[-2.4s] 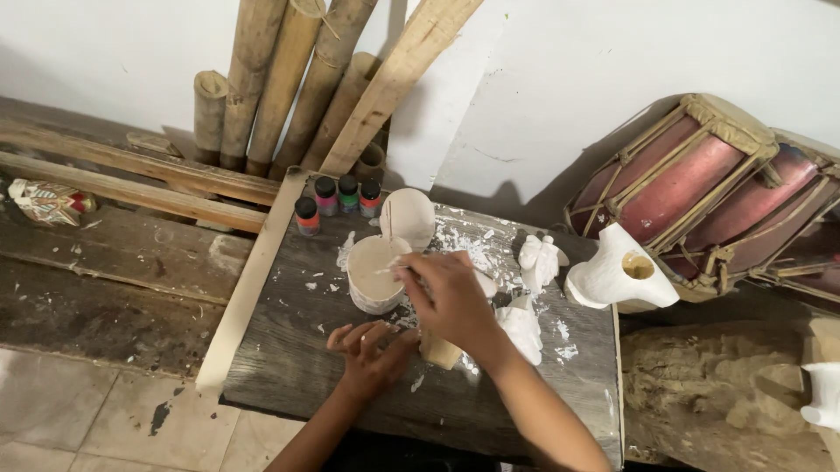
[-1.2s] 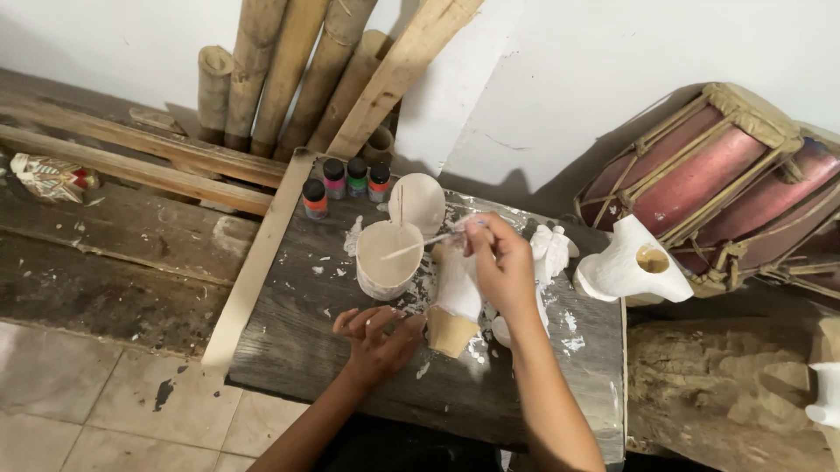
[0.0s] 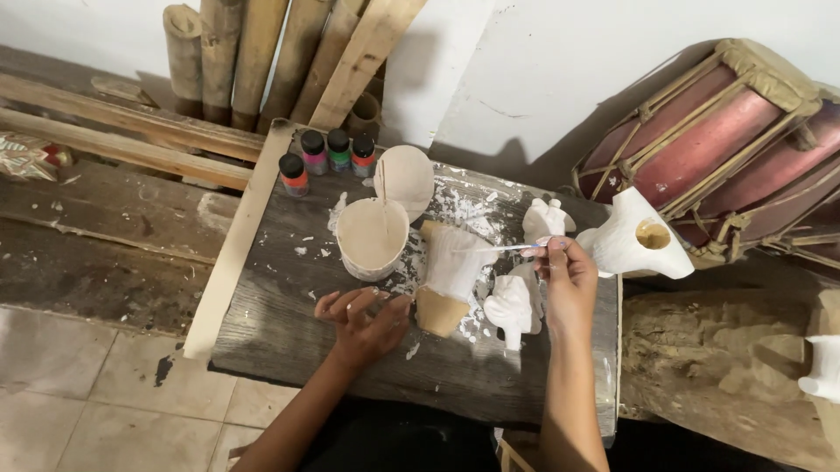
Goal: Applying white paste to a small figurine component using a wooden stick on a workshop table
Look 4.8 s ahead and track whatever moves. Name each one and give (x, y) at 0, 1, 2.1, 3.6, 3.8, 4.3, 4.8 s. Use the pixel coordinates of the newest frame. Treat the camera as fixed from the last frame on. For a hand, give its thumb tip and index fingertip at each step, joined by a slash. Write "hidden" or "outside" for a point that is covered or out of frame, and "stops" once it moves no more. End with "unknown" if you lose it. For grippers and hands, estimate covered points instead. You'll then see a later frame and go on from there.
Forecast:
thin paste-coated applicator stick: (512, 248) (520, 254) (494, 265) (505, 226) (496, 228) (483, 264) (483, 222)
right hand: (555, 240)/(544, 246) (553, 247)/(541, 249) (534, 259)/(520, 264) (548, 220)/(536, 218) (534, 220)/(519, 223) (513, 259)/(500, 263) (519, 212)/(506, 218)

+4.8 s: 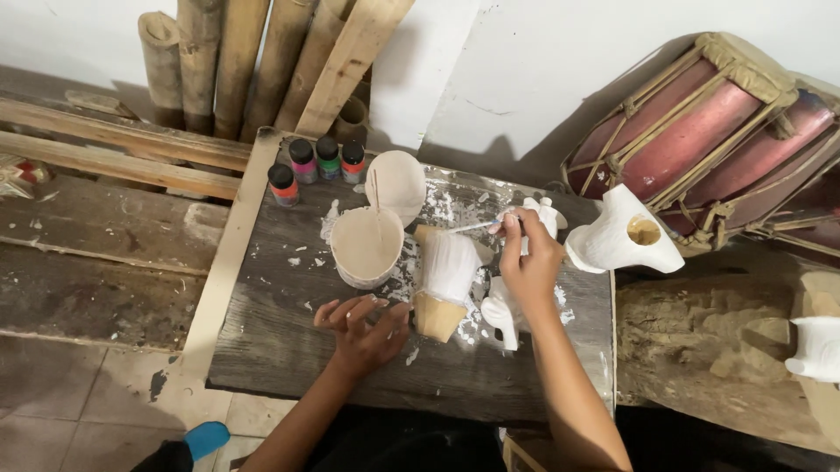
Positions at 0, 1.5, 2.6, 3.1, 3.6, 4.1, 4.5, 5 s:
thin paste-coated applicator stick: (478, 227) (494, 266) (472, 271) (478, 244) (480, 210) (471, 208) (477, 211) (487, 230)
right hand: (513, 216)/(499, 222) (539, 261)/(525, 261) (499, 266)/(488, 269) (505, 232)/(496, 233) (508, 193)/(497, 203) (493, 195)/(484, 202) (509, 198)/(498, 206) (508, 218)/(499, 226)

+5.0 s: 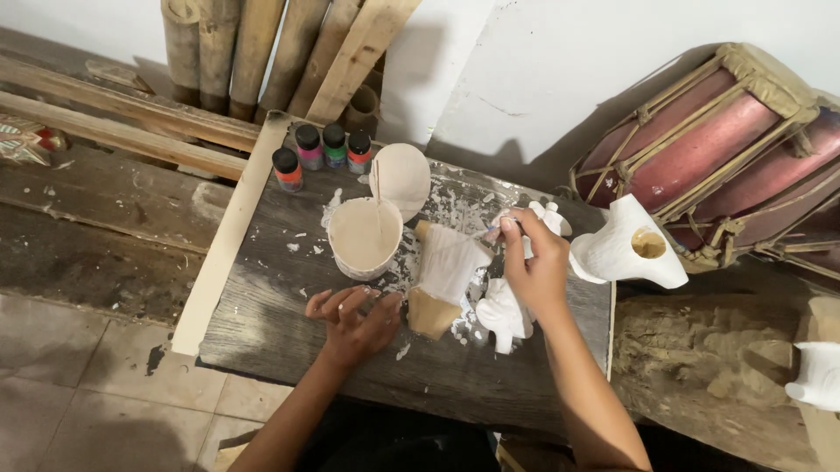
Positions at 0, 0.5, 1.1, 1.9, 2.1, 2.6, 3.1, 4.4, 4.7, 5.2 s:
thin paste-coated applicator stick: (486, 231) (501, 211) (478, 265) (485, 224) (483, 271) (492, 247) (488, 218) (488, 210) (482, 265) (497, 273)
right hand: (508, 220)/(499, 228) (528, 195)/(515, 202) (502, 262)/(493, 265) (515, 213)/(503, 218) (494, 277)/(483, 278) (530, 220)/(516, 231) (529, 198)/(515, 204) (536, 175)/(520, 185) (507, 275)/(496, 277) (540, 257)/(525, 259)

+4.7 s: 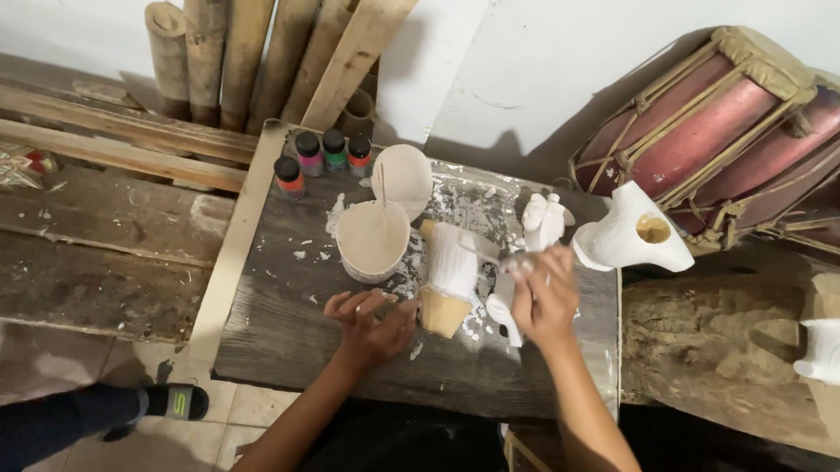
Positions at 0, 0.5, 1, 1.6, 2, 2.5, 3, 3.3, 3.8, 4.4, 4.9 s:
thin paste-coated applicator stick: (492, 260) (508, 267) (504, 208) (503, 299) (508, 237) (497, 226) (499, 268) (510, 222) (502, 253) (517, 249) (512, 231)
right hand: (519, 268)/(507, 270) (550, 248)/(535, 251) (550, 172)/(536, 182) (522, 308)/(510, 307) (548, 209)/(531, 218) (526, 219)/(516, 229) (540, 266)/(529, 270) (557, 187)/(545, 193) (529, 262)/(526, 270) (566, 224)/(548, 226) (549, 227)/(540, 232)

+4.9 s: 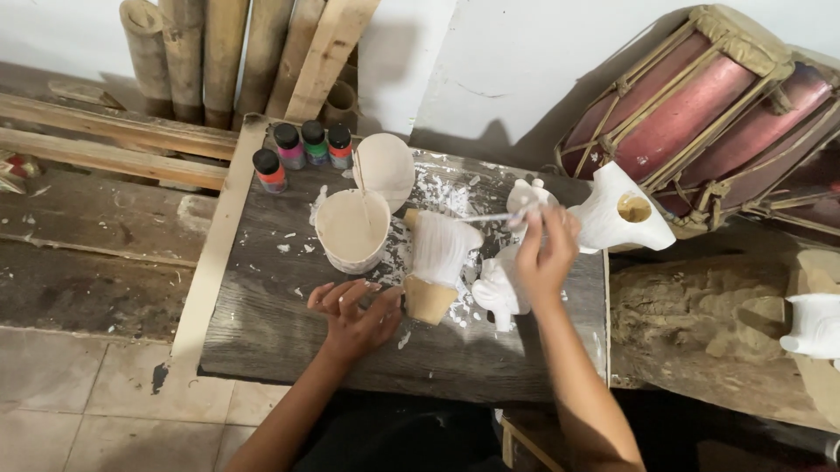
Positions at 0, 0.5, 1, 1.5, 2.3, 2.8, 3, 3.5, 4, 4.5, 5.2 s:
thin paste-coated applicator stick: (493, 218) (487, 283) (506, 214) (489, 255) (503, 269) (512, 245) (516, 237) (513, 241) (513, 240) (505, 243) (507, 247)
left hand: (396, 297)/(392, 300) (397, 299)/(392, 301) (395, 297)/(393, 301) (397, 299)/(392, 301) (396, 294)/(400, 292) (394, 300)/(401, 299) (396, 300)/(402, 299) (398, 300)/(402, 297) (394, 298)/(396, 296) (386, 293)/(390, 285) (382, 288)/(385, 283)
right hand: (529, 212)/(521, 217) (532, 290)/(523, 291) (556, 192)/(543, 195) (500, 301)/(501, 289) (533, 303)/(530, 295) (547, 255)/(545, 242) (543, 243)/(539, 235) (542, 245)/(533, 241) (544, 243)/(533, 240) (544, 245)/(535, 239) (554, 246)/(548, 241)

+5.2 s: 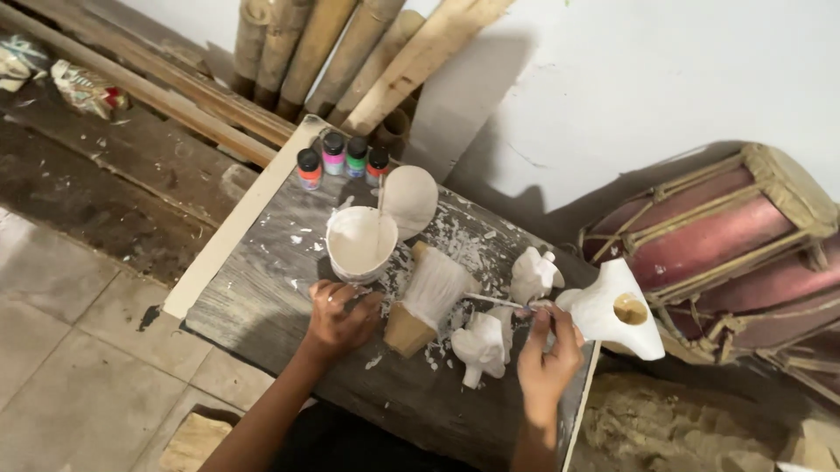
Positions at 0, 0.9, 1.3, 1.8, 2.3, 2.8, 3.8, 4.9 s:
thin paste-coated applicator stick: (501, 302) (513, 298) (505, 297) (509, 287) (499, 310) (496, 302) (470, 314) (514, 278)
left hand: (373, 299)/(378, 295) (376, 298)/(376, 297) (375, 296)/(374, 298) (377, 298)/(379, 298) (378, 304)/(378, 300) (381, 308)/(380, 306) (387, 331)/(387, 312) (384, 324)/(387, 312)
right hand: (545, 315)/(542, 310) (552, 314)/(548, 310) (533, 307)/(527, 309) (532, 303)/(526, 302) (537, 324)/(529, 321) (528, 313)/(518, 313) (503, 319)/(492, 320) (562, 306)/(555, 295)

